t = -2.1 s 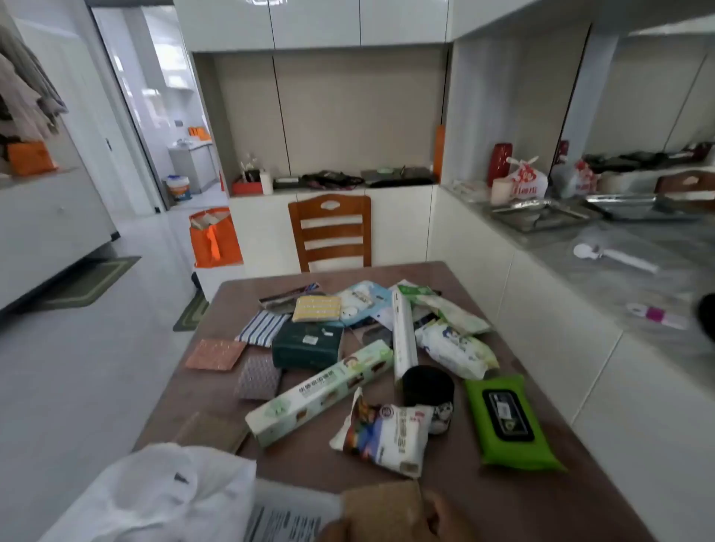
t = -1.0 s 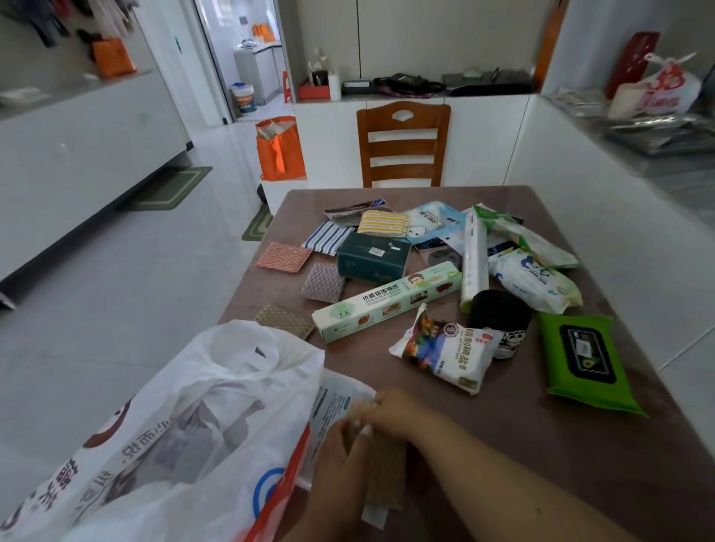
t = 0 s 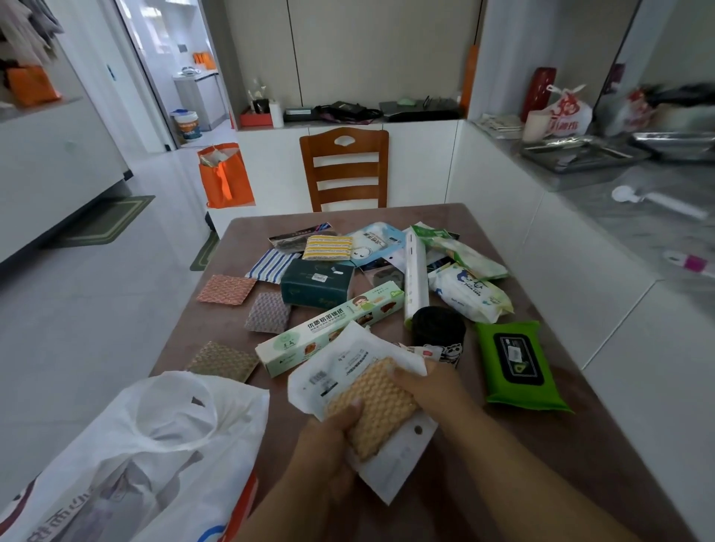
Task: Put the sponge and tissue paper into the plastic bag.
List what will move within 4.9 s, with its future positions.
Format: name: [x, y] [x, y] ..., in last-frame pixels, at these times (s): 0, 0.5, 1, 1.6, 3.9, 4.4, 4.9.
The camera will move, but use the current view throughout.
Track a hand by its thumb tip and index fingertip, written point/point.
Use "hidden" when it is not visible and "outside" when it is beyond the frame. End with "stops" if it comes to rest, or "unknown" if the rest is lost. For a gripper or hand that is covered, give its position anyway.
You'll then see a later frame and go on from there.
tan woven sponge: [372, 407] [363, 357] [386, 328] [376, 324] outside hidden hidden
flat white packet with barcode: [363, 405] [359, 350] [390, 327] [399, 352] outside [282, 514] [272, 508]
green and white disposable glove packet: [464, 254] [464, 254] [452, 244] [374, 287] [235, 464] [221, 482] [224, 438]
white plastic shopping bag: [145, 469] [145, 469] [145, 469] [145, 469] outside [163, 527] [182, 473]
left hand: [368, 406]/[365, 395] [349, 349]/[347, 340] [372, 319]/[374, 313] [355, 303]/[388, 307] outside/[73, 476] outside/[61, 482] [44, 506]/[98, 499]
right hand: [385, 362]/[396, 367] [423, 269]/[426, 277] [463, 265]/[472, 261] [403, 302]/[401, 308] [217, 464]/[219, 477] [197, 498]/[212, 493] [209, 430]/[218, 448]

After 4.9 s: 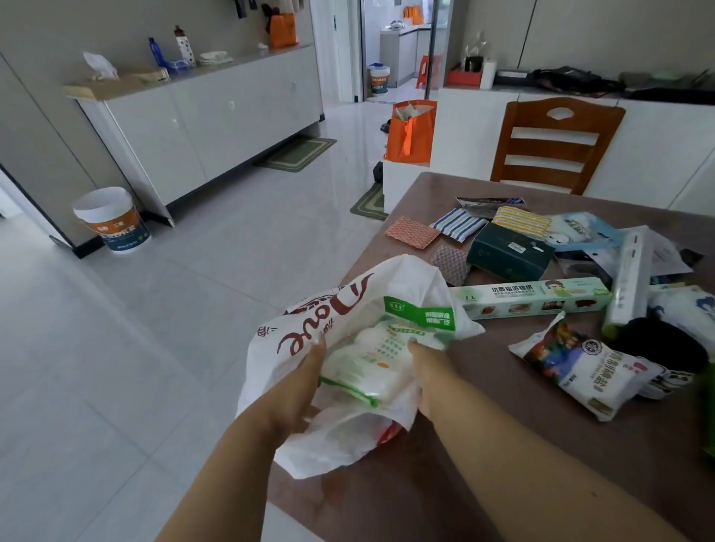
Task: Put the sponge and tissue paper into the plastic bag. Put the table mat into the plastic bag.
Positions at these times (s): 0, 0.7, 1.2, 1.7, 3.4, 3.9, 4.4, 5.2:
flat white packet with barcode: [406, 425] [385, 413] stops
green and white disposable glove packet: [385, 352] [354, 378] stops
white plastic shopping bag: [341, 363] [353, 379] stops
olive woven sponge: [405, 288] [405, 288] [405, 288] [399, 295] hidden hidden [456, 216] [451, 224]
grey-purple woven sponge: [450, 264] [450, 264] [450, 264] [443, 255] [452, 225] [444, 218] [460, 204] [457, 209]
blue and white striped sponge: [459, 225] [459, 225] [459, 225] [459, 225] [459, 204] [444, 191] [441, 191] [436, 192]
yellow striped sponge: [522, 221] [522, 221] [522, 221] [522, 221] [522, 221] [522, 221] [522, 221] [493, 179]
left hand: [327, 329]/[327, 346] [412, 262]/[423, 296] [433, 230]/[415, 236] [410, 285]/[384, 272] [416, 203]/[406, 219] [407, 199]/[420, 209] [458, 170]/[473, 187] [448, 188]/[456, 201]
right hand: [401, 337]/[398, 355] [434, 264]/[436, 330] [461, 241]/[467, 259] [447, 271]/[463, 262] [449, 206]/[467, 210] [440, 199]/[442, 211] [465, 172]/[463, 198] [493, 173]/[489, 179]

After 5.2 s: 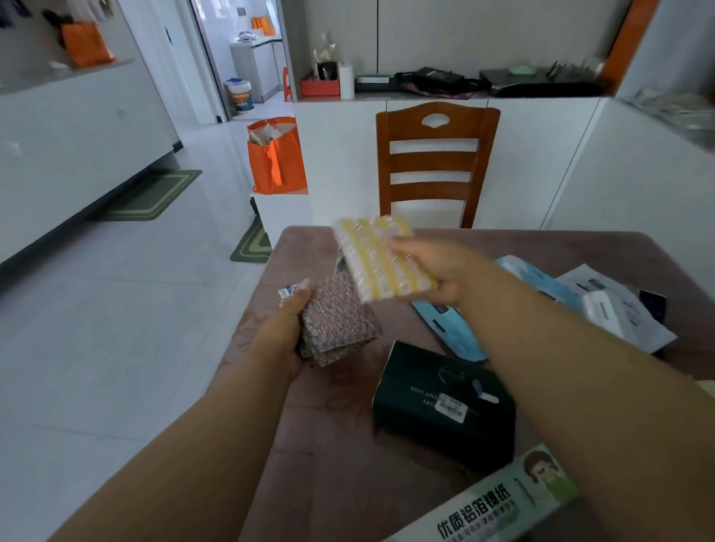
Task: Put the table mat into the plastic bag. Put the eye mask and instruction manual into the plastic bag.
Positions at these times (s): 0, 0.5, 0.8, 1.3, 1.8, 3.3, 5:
olive woven sponge: [333, 353] [358, 377] hidden hidden hidden hidden hidden
grey-purple woven sponge: [338, 313] [350, 343] outside hidden outside hidden hidden
yellow striped sponge: [383, 258] [373, 285] outside hidden outside hidden hidden
left hand: [313, 283]/[333, 296] [301, 234]/[365, 264] [205, 352]/[325, 461] unknown
right hand: [381, 249]/[376, 258] [354, 285]/[347, 284] outside/[381, 499] unknown

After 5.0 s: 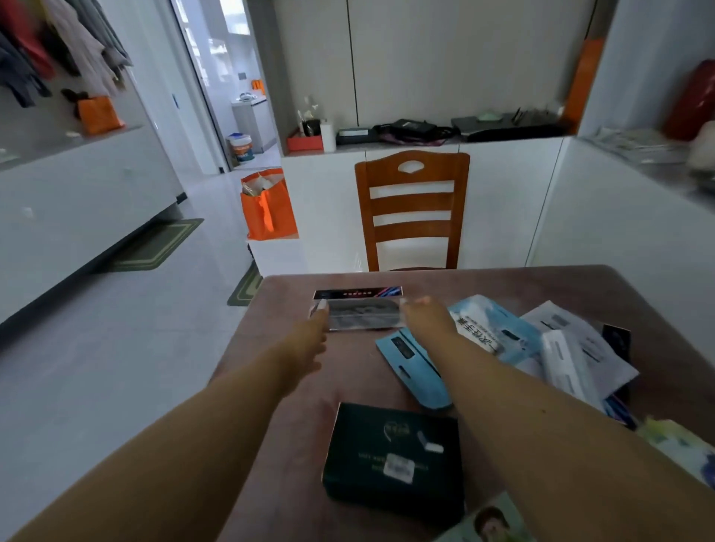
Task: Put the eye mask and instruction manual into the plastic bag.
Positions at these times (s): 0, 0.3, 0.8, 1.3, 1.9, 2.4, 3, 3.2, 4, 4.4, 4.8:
packaged dark eye mask: [359, 310] [354, 310] [356, 342] [341, 338] [356, 324] [369, 311] [375, 313] [360, 297] [356, 312] [364, 321] [357, 324]
light blue disposable glove packet: [469, 341] [469, 341] [469, 341] [463, 339] [409, 334] [437, 355] [451, 360] [438, 349] [432, 426] [445, 441] [446, 457]
white packet with printed instructions: [581, 349] [581, 349] [581, 349] [581, 349] [581, 349] [581, 349] [581, 279] [530, 242] [432, 359] [441, 367] [439, 376]
packaged dark eye mask: [616, 344] [616, 344] [616, 344] [616, 344] [616, 344] [616, 344] [628, 215] [605, 171] [425, 282] [432, 289] [428, 299]
packaged dark eye mask: [516, 424] [516, 424] [516, 424] [516, 424] [516, 424] [516, 424] [516, 424] [516, 424] [516, 424] [534, 411] [572, 361]
left hand: [328, 301]/[331, 324] [318, 317]/[329, 338] [357, 322]/[323, 308] [333, 332]/[335, 336] [388, 305]/[403, 321] [409, 341]/[411, 343] [409, 336]/[418, 345] [394, 320]/[407, 331] [410, 346]/[416, 337] [417, 355]/[423, 346] [415, 361]/[418, 355]
right hand: [413, 311]/[416, 300] [384, 312]/[401, 310] [388, 304]/[387, 306] [442, 346]/[449, 353] [411, 325]/[415, 325] [597, 327]/[618, 348] [623, 254]/[626, 261] [584, 214]/[581, 218] [577, 375]/[585, 375] [564, 383]/[589, 386] [550, 334]/[574, 329]

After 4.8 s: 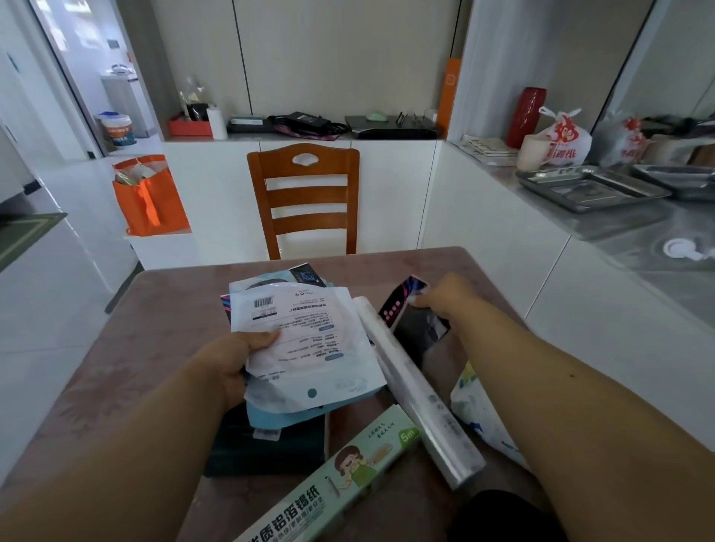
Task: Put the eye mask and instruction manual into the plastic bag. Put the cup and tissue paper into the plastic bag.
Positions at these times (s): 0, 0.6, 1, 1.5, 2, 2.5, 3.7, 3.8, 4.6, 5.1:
light blue disposable glove packet: [296, 408] [266, 444] [336, 466] hidden hidden hidden hidden hidden hidden hidden
white packet with printed instructions: [306, 344] [270, 346] [331, 400] hidden hidden hidden hidden hidden hidden hidden
packaged dark eye mask: [298, 277] [300, 268] [302, 258] outside hidden hidden hidden hidden hidden hidden
packaged dark eye mask: [413, 318] [322, 351] [283, 389] hidden hidden hidden hidden hidden hidden hidden
black cup-shaped roll with white label: [500, 520] [500, 520] [500, 520] [500, 520] [500, 520] [500, 520] [500, 520] [500, 520] [498, 539] outside
left hand: [285, 335]/[289, 329] [265, 329]/[272, 353] [268, 376]/[271, 379] outside unknown
right hand: [405, 300]/[425, 296] [347, 288]/[359, 283] [329, 271]/[347, 286] outside unknown

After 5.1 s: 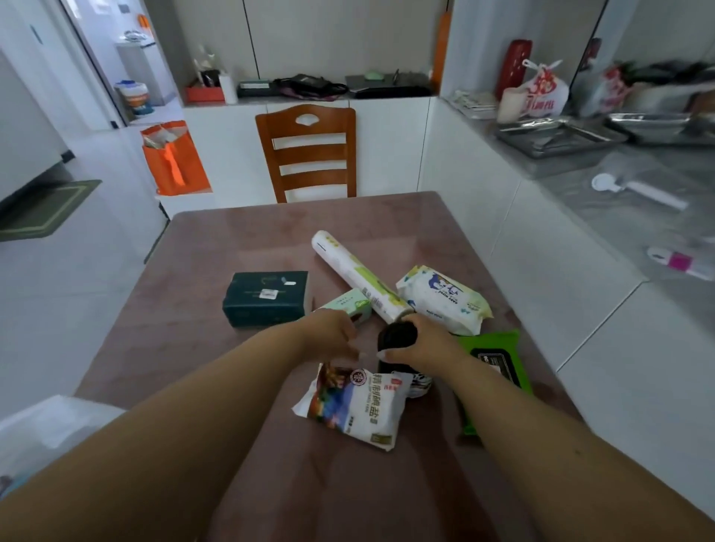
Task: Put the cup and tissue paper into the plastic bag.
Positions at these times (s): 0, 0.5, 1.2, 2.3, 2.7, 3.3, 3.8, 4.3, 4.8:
white plastic shopping bag: [50, 436] [50, 436] outside [160, 519] [73, 467] stops
black cup-shaped roll with white label: [402, 355] [303, 322] outside [74, 475] [74, 475] [74, 475] [74, 475] [74, 475] hidden
small white pouch with colorful print: [356, 403] [356, 403] [356, 403] [356, 403] [356, 403] [356, 403] [362, 394] [390, 360] [387, 357]
left hand: [364, 354]/[353, 345] [203, 304]/[208, 301] outside [4, 425]/[43, 443] outside/[45, 404] [278, 295]/[298, 333] [323, 373]/[341, 384] [359, 330]/[383, 337] [355, 328]/[382, 340]
right hand: [374, 358]/[397, 324] [298, 291]/[324, 268] outside/[24, 460] [183, 300]/[136, 361] [192, 275]/[140, 326] [348, 295]/[332, 328] [354, 377]/[368, 381] [425, 294]/[424, 311] [425, 291]/[447, 291]

